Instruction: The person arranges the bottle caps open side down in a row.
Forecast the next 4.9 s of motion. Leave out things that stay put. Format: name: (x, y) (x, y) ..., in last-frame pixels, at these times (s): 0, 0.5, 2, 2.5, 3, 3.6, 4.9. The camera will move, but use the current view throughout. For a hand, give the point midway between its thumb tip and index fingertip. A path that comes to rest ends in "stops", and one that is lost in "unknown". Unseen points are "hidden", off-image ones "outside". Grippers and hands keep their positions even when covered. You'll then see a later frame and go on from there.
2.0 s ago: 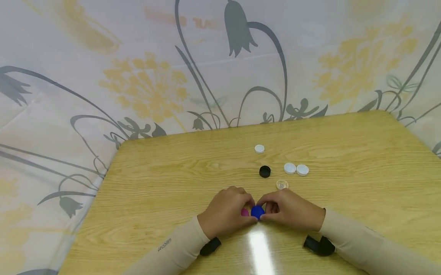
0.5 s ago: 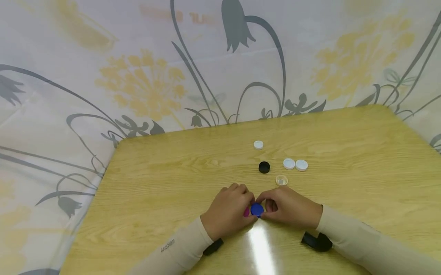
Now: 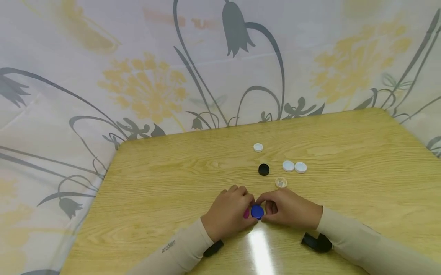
cream bottle cap with square code: (281, 183) (281, 183) (278, 182) (278, 174) (278, 176) (276, 170) (277, 191)
left hand: (257, 212) (261, 192) (275, 189) (274, 179) (277, 178) (277, 171) (279, 192)
right hand: (259, 212) (277, 182) (280, 185) (279, 175) (279, 174) (280, 171) (279, 194)

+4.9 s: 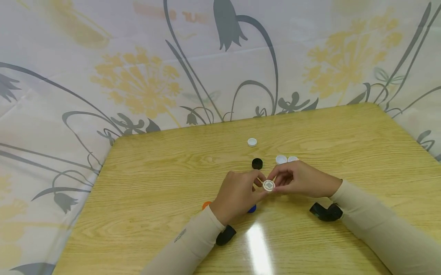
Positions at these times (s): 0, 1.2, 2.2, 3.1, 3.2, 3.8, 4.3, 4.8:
cream bottle cap with square code: (269, 186) (265, 203) stops
left hand: (271, 186) (264, 204) (263, 205) (258, 171) (259, 170) (259, 173) (261, 177) (260, 169)
right hand: (271, 188) (268, 206) (268, 206) (264, 167) (263, 164) (260, 168) stops

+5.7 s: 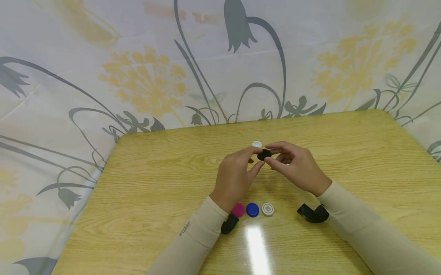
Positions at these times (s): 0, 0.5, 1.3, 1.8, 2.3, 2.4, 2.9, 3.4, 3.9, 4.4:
black bottle cap: (264, 154) (264, 153) (264, 153) (265, 153) (267, 156) (269, 158) (278, 174) (283, 192) (282, 201) (281, 205)
left hand: (265, 157) (263, 154) (265, 154) (265, 155) (268, 158) (270, 160) (279, 176) (283, 195) (283, 203) (281, 206)
right hand: (267, 154) (268, 154) (269, 155) (269, 156) (271, 159) (273, 160) (282, 176) (287, 194) (284, 203) (283, 205)

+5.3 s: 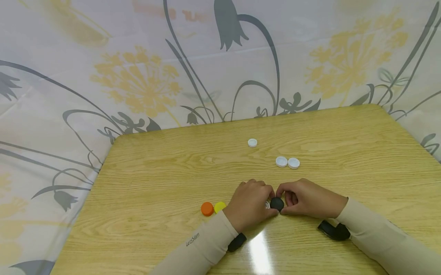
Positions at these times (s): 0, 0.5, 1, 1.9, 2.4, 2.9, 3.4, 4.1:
white bottle cap with teal lettering: (252, 142) (252, 142) (252, 142) (252, 143) (252, 144) (253, 136) (255, 130) (258, 132)
left hand: (276, 205) (256, 168) (247, 142) (249, 145) (249, 146) (253, 138) (255, 133) (258, 139)
right hand: (279, 206) (279, 177) (266, 148) (256, 144) (254, 145) (254, 139) (256, 134) (261, 132)

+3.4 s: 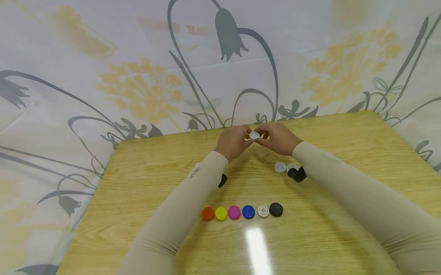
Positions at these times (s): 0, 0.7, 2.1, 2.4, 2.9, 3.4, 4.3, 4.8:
white bottle cap with teal lettering: (254, 135) (257, 138) (269, 158) (275, 172) (284, 187) (286, 193) (288, 199) (289, 203)
left hand: (254, 139) (258, 144) (268, 161) (273, 174) (283, 187) (285, 192) (287, 200) (289, 204)
right hand: (255, 139) (260, 138) (271, 161) (277, 175) (285, 189) (287, 195) (289, 203) (290, 205)

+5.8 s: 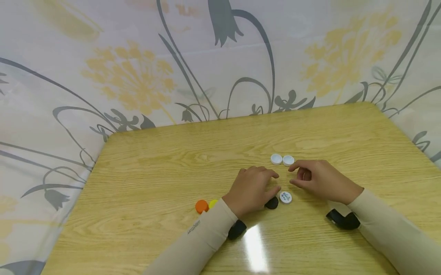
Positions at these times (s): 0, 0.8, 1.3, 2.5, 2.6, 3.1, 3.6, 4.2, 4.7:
white bottle cap with green logo: (276, 159) (277, 158) (274, 160) (274, 149) (274, 149) (273, 148) (275, 148) (276, 147) (285, 158)
left hand: (280, 182) (278, 169) (279, 171) (272, 155) (272, 155) (272, 150) (275, 148) (276, 149) (286, 161)
right hand: (290, 178) (278, 158) (277, 162) (276, 150) (276, 150) (276, 148) (276, 146) (279, 148) (287, 160)

